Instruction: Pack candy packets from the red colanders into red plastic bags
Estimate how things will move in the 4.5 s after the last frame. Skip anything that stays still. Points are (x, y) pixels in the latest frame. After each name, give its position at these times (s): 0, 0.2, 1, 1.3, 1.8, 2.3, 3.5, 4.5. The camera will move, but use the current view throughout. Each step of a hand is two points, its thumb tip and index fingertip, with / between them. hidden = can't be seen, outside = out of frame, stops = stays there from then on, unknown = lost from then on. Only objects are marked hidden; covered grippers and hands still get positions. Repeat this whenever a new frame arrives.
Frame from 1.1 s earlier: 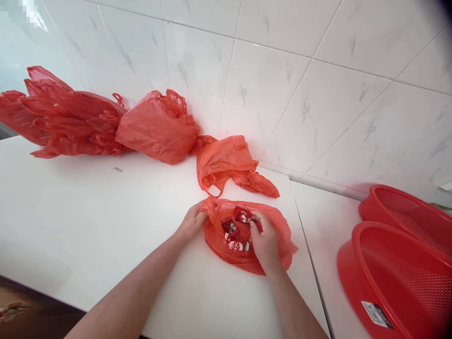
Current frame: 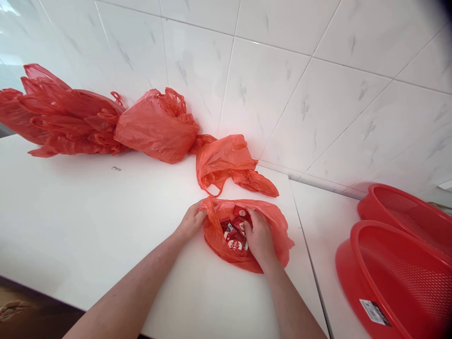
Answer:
right hand: (249, 221)/(244, 209) (247, 221)/(244, 210) (254, 216)/(249, 214) (256, 217)/(251, 213) (249, 231)/(246, 230) (242, 246)/(247, 251) (249, 270)/(258, 279) (261, 248)/(255, 230)

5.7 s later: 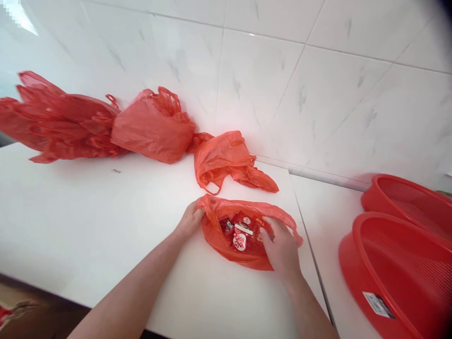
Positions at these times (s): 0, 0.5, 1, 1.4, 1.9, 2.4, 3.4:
red plastic bag with candy packets: (246, 234) (253, 236) (255, 240) (240, 255) (243, 244) (244, 244) (248, 253)
left hand: (210, 205)/(215, 207) (209, 208)/(213, 206) (216, 229)/(213, 218) (231, 309)/(214, 255) outside (172, 323)/(175, 295) outside/(174, 309)

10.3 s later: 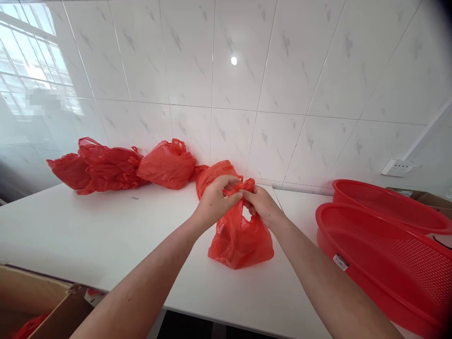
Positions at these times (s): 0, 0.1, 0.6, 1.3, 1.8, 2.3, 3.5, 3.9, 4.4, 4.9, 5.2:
red plastic bag with candy packets: (240, 235) (240, 238) (239, 242) (244, 245) (240, 240) (236, 245) (248, 250) (245, 248) (241, 221) (238, 219) (235, 215)
left hand: (241, 194)/(241, 183) (241, 202)/(243, 194) (231, 209)/(235, 210) (228, 230)/(235, 223) (225, 258)/(213, 221) unknown
right hand: (238, 190)/(241, 196) (237, 192)/(237, 197) (246, 210)/(237, 211) (256, 212)/(254, 210) (262, 239)/(261, 215) (240, 241)/(238, 241) (259, 229)/(256, 223) (249, 246)/(244, 229) (253, 216)/(251, 211) (243, 216)/(243, 205) (249, 208)/(247, 199)

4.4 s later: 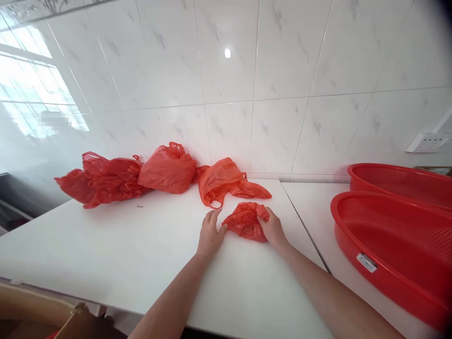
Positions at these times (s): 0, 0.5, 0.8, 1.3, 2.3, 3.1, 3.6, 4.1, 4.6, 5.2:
red plastic bag with candy packets: (246, 221) (243, 220) (240, 215) (238, 215) (236, 218) (239, 219) (241, 222) stops
red and white candy packet: hidden hidden hidden hidden hidden hidden (233, 220) (239, 221) (241, 221) (243, 218)
left hand: (223, 224)/(222, 209) (233, 211)/(232, 199) (221, 203)/(224, 203) (225, 207)/(225, 201) (210, 199)/(212, 201) (229, 210)/(225, 219) (226, 222)/(221, 225) (229, 226)/(237, 209) (230, 223)/(238, 207) (228, 222)/(222, 220)
right hand: (259, 215)/(257, 210) (249, 215)/(247, 204) (254, 206)/(252, 197) (256, 205)/(258, 207) (250, 219)/(248, 224) (241, 225)/(245, 226) (249, 219)/(249, 226) (248, 219)/(246, 215) (243, 226)/(244, 222) (246, 222)/(247, 221)

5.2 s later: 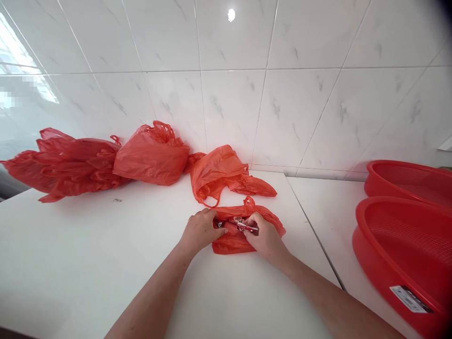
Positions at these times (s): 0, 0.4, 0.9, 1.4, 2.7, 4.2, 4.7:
left hand: (224, 227)/(216, 226) (219, 229)/(226, 223) (234, 233)/(244, 217) (238, 241)/(244, 236) (227, 224)/(231, 227) (218, 227)/(232, 226) (218, 226)/(233, 226)
right hand: (247, 230)/(249, 229) (246, 235)/(244, 228) (258, 217)/(249, 214) (265, 213)/(261, 212) (244, 232)/(250, 232) (264, 219)/(254, 211) (264, 217)/(256, 213)

